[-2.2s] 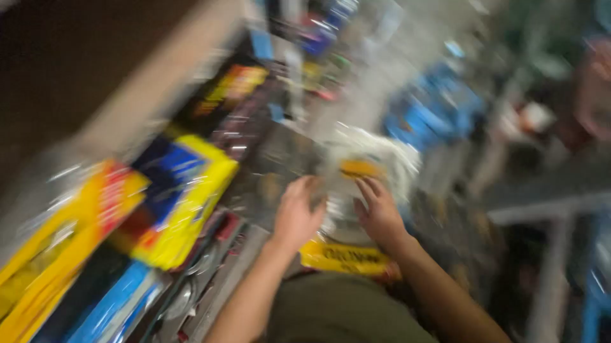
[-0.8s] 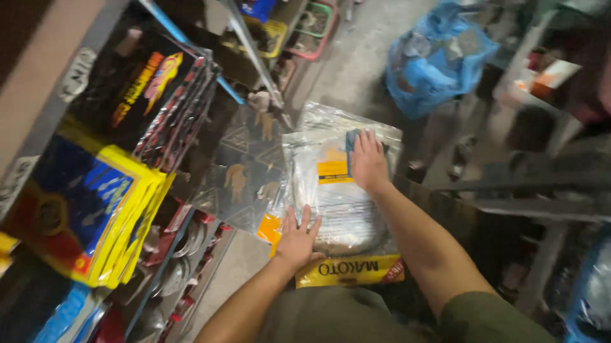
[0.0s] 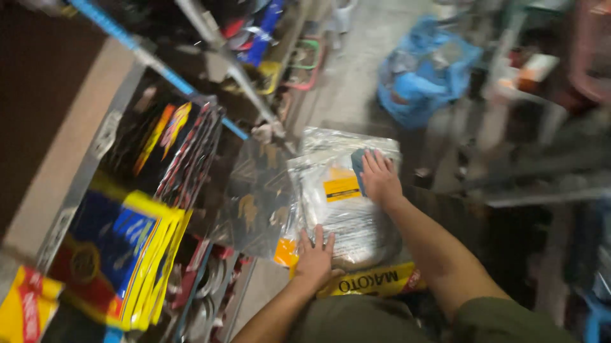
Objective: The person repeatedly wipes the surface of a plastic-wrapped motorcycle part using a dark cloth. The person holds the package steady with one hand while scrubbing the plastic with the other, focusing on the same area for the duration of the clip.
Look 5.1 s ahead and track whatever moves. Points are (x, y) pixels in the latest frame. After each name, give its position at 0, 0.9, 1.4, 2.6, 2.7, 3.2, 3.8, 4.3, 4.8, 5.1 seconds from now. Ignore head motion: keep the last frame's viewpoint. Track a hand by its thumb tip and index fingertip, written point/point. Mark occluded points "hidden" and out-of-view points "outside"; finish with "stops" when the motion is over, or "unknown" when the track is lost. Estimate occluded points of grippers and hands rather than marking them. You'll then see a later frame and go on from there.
dark blue cloth: (361, 162) (361, 195) (361, 213) (344, 167) (356, 177) (335, 254) (369, 240) (349, 174) (305, 216) (329, 193)
left hand: (341, 273)/(331, 234) (327, 261)/(309, 217) (316, 264)/(300, 233) (319, 250)/(315, 230) (320, 257)/(317, 239) (306, 281)/(312, 244) (320, 264)/(312, 232) (326, 265)/(310, 230) (322, 248)/(315, 229) (325, 264)/(312, 231)
right hand: (363, 174)/(365, 157) (391, 290)/(402, 274) (360, 227)/(363, 208) (344, 178)/(349, 158) (356, 188)/(361, 168) (322, 266)/(333, 250) (368, 255)/(373, 237) (349, 186)/(353, 168) (314, 230)/(308, 210) (329, 209)/(332, 189)

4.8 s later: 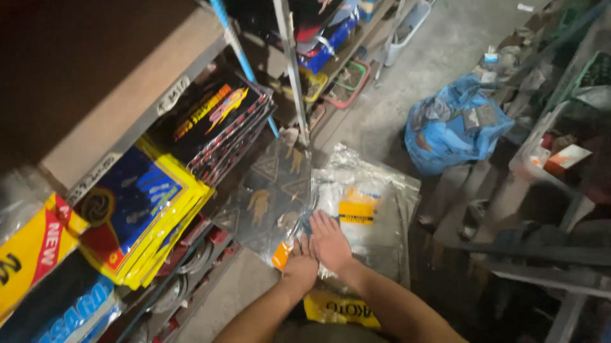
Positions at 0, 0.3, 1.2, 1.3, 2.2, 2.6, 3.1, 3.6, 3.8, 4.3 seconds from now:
dark blue cloth: (309, 222) (338, 208) (351, 285) (355, 281) (358, 179) (314, 208) (310, 262) (358, 275) (369, 267) (382, 220)
clear and yellow Makoto cable package: (355, 240) (351, 235) (347, 243) (342, 243) (351, 240) (355, 241) (349, 243) (342, 245) (344, 245) (341, 238)
left hand: (310, 259)/(310, 238) (310, 275)/(308, 239) (300, 279)/(306, 254) (298, 275)/(302, 254) (306, 277)/(307, 236) (301, 266)/(299, 228) (298, 258)/(297, 234) (297, 264)/(297, 232) (298, 263)/(301, 231) (307, 261)/(302, 231)
right hand: (314, 238)/(314, 217) (334, 223)/(342, 205) (339, 295)/(357, 285) (345, 292)/(363, 280) (349, 189)/(361, 173) (312, 220)/(319, 199) (295, 280)/(307, 257) (346, 282)/(365, 274) (357, 273)/(377, 265) (373, 230)/(389, 218)

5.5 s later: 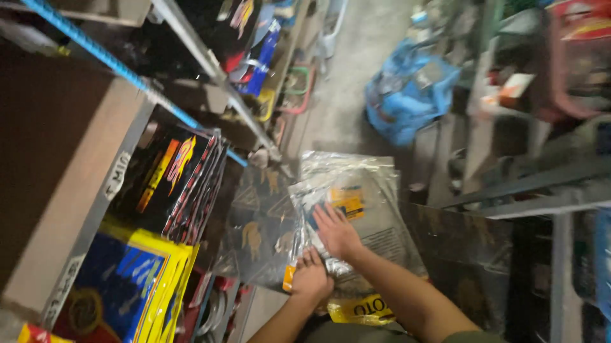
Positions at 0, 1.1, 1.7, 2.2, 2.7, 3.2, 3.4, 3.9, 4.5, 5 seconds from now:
dark blue cloth: (318, 213) (383, 265) (376, 200) (339, 168) (311, 227) (324, 272) (346, 283) (389, 268) (385, 211) (357, 189)
left hand: (324, 275)/(309, 247) (319, 280)/(308, 250) (332, 279)/(309, 250) (336, 275)/(312, 248) (326, 274)/(311, 248) (318, 273)/(307, 252) (318, 282)/(309, 252) (323, 286)/(309, 252) (330, 281)/(305, 251) (334, 283)/(307, 253)
right hand: (319, 231)/(316, 212) (375, 277)/(388, 261) (373, 213)/(380, 196) (331, 180)/(337, 161) (310, 247)/(309, 223) (316, 296)/(316, 274) (334, 302)/(339, 281) (378, 279)/(394, 264) (381, 225)/(389, 206) (352, 204)/(359, 184)

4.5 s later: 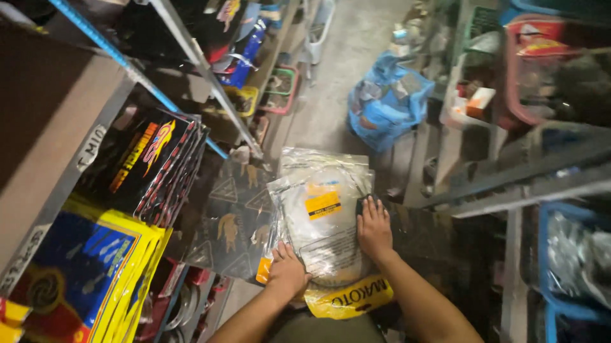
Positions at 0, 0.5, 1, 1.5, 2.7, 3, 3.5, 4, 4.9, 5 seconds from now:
dark blue cloth: (364, 206) (338, 184) (308, 232) (324, 272) (353, 208) (345, 200) (347, 204) (349, 255) (372, 241) (372, 231)
left hand: (308, 275)/(284, 245) (312, 275)/(286, 246) (305, 277)/(283, 246) (301, 283)/(287, 251) (307, 282)/(284, 246) (308, 287)/(283, 249) (306, 277)/(283, 243) (298, 283)/(289, 253) (301, 275)/(296, 254) (294, 266)/(291, 252)
right hand: (359, 219)/(367, 201) (333, 199)/(340, 179) (303, 251)/(304, 232) (317, 284)/(326, 263) (344, 221)/(357, 200) (341, 216)/(343, 199) (339, 219)/(346, 205) (343, 258)/(354, 250) (367, 246)/(374, 243) (367, 235)/(372, 232)

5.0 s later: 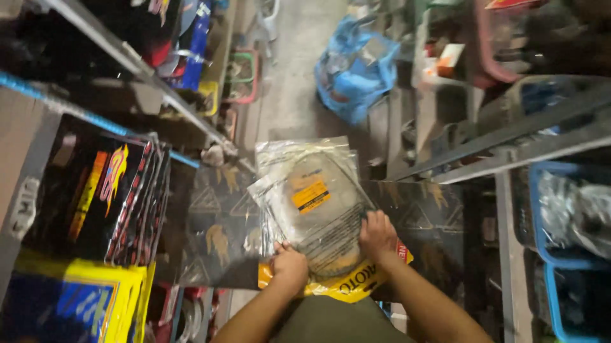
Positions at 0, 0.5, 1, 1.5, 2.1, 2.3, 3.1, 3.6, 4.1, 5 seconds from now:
dark blue cloth: (368, 216) (329, 165) (335, 204) (354, 256) (352, 230) (361, 210) (340, 175) (362, 207) (365, 245) (373, 206)
left hand: (297, 264)/(291, 251) (297, 262)/(284, 246) (297, 277)/(288, 252) (280, 294)/(288, 267) (291, 295)/(290, 267) (296, 270)/(290, 254) (309, 277)/(285, 247) (307, 275)/(291, 252) (303, 278)/(293, 251) (310, 273)/(298, 254)
right hand: (364, 222)/(368, 218) (324, 174)/(332, 172) (336, 224)/(334, 207) (347, 275)/(353, 257) (351, 243)/(353, 235) (359, 227)/(361, 211) (341, 190)/(338, 176) (358, 217)/(361, 207) (349, 263)/(358, 245) (370, 221)/(371, 204)

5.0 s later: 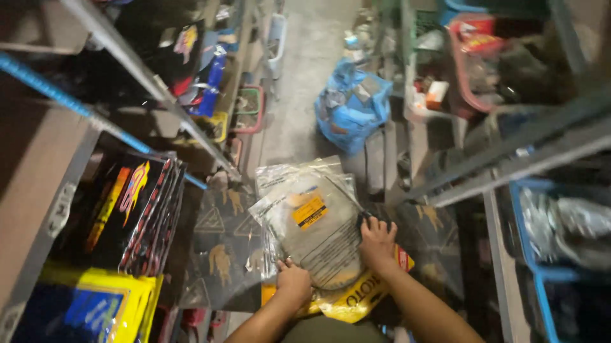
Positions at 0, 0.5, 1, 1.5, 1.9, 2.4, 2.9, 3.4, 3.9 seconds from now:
dark blue cloth: (368, 220) (354, 203) (360, 237) (342, 267) (346, 255) (357, 216) (357, 213) (356, 230) (346, 255)
left hand: (310, 288)/(297, 270) (312, 278)/(298, 265) (304, 284)/(295, 272) (299, 292)/(295, 269) (295, 285)/(293, 278) (300, 282)/(292, 266) (311, 290)/(294, 267) (300, 289)/(293, 272) (300, 290)/(294, 275)
right hand: (366, 234)/(366, 218) (356, 214)/(353, 200) (356, 248)/(360, 250) (334, 281)/(340, 271) (342, 270)/(346, 255) (354, 227)/(357, 226) (358, 224)/(359, 223) (353, 238)/(355, 237) (340, 270)/(346, 257)

